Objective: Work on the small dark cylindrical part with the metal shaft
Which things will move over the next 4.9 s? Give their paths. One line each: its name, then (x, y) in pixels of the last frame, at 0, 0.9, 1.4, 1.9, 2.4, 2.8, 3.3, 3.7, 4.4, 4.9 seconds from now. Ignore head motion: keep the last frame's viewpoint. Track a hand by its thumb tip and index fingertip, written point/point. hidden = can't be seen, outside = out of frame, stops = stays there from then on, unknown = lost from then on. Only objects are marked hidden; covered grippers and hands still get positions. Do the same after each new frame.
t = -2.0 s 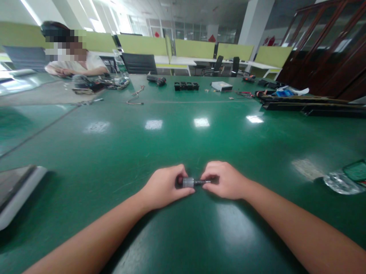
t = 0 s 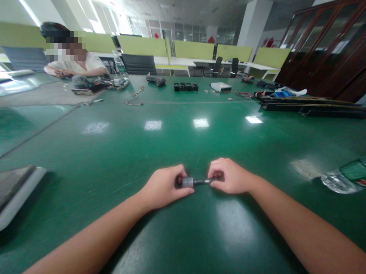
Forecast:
right hand: (214, 185)/(212, 183) (203, 188)/(196, 178) (203, 188)/(196, 178) (202, 188)/(196, 179) (201, 188)/(196, 180) (199, 186)/(195, 183) (198, 187)/(197, 184) (199, 186)/(197, 184) (200, 186)/(199, 184) (202, 187)/(201, 184)

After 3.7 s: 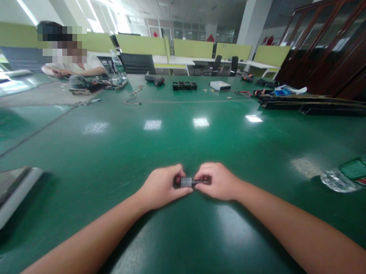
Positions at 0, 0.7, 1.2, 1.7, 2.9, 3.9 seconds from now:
right hand: (197, 186)/(195, 184) (198, 186)/(197, 184) (200, 187)/(199, 184) (202, 187)/(200, 184) (206, 187)/(205, 183) (211, 184)/(211, 181)

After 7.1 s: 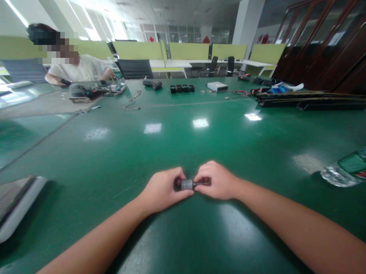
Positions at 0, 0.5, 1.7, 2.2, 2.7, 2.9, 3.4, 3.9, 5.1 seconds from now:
right hand: (196, 189)/(196, 187) (198, 189)/(197, 186) (201, 189)/(201, 186) (203, 188)/(203, 185) (205, 186)/(205, 184) (206, 187)/(206, 184) (207, 186)/(207, 184) (212, 185)/(211, 183) (203, 188)/(193, 174)

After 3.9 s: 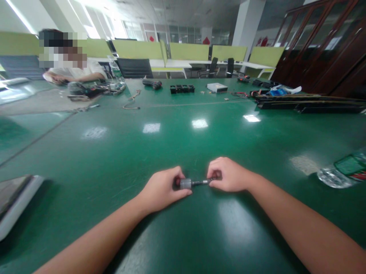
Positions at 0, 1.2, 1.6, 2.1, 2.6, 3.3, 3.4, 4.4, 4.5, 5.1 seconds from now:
right hand: (212, 185)/(211, 183) (203, 187)/(193, 174) (202, 187)/(195, 179) (197, 189)/(195, 185) (200, 189)/(196, 185) (199, 189)/(197, 185) (200, 189)/(198, 185) (203, 187)/(202, 184) (203, 187)/(202, 185) (207, 186)/(208, 184)

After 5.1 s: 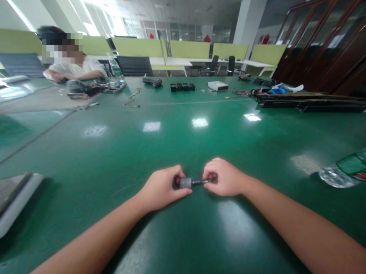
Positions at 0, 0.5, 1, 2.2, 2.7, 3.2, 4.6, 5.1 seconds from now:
right hand: (207, 185)/(208, 184) (215, 181)/(214, 180) (215, 182)/(213, 181) (200, 188)/(195, 183) (197, 188)/(195, 185) (200, 188)/(196, 185) stops

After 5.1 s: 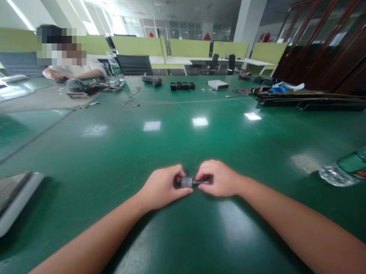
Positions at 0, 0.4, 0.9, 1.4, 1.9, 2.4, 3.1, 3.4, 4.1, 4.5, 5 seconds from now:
right hand: (201, 187)/(199, 185) (198, 188)/(199, 185) (201, 188)/(202, 185) (204, 187)/(204, 184) (205, 185)/(207, 182) (212, 183)/(212, 180) (212, 182)/(212, 179) (212, 182)/(212, 179) (197, 185)/(192, 176) (203, 185)/(190, 173) (197, 187)/(194, 183)

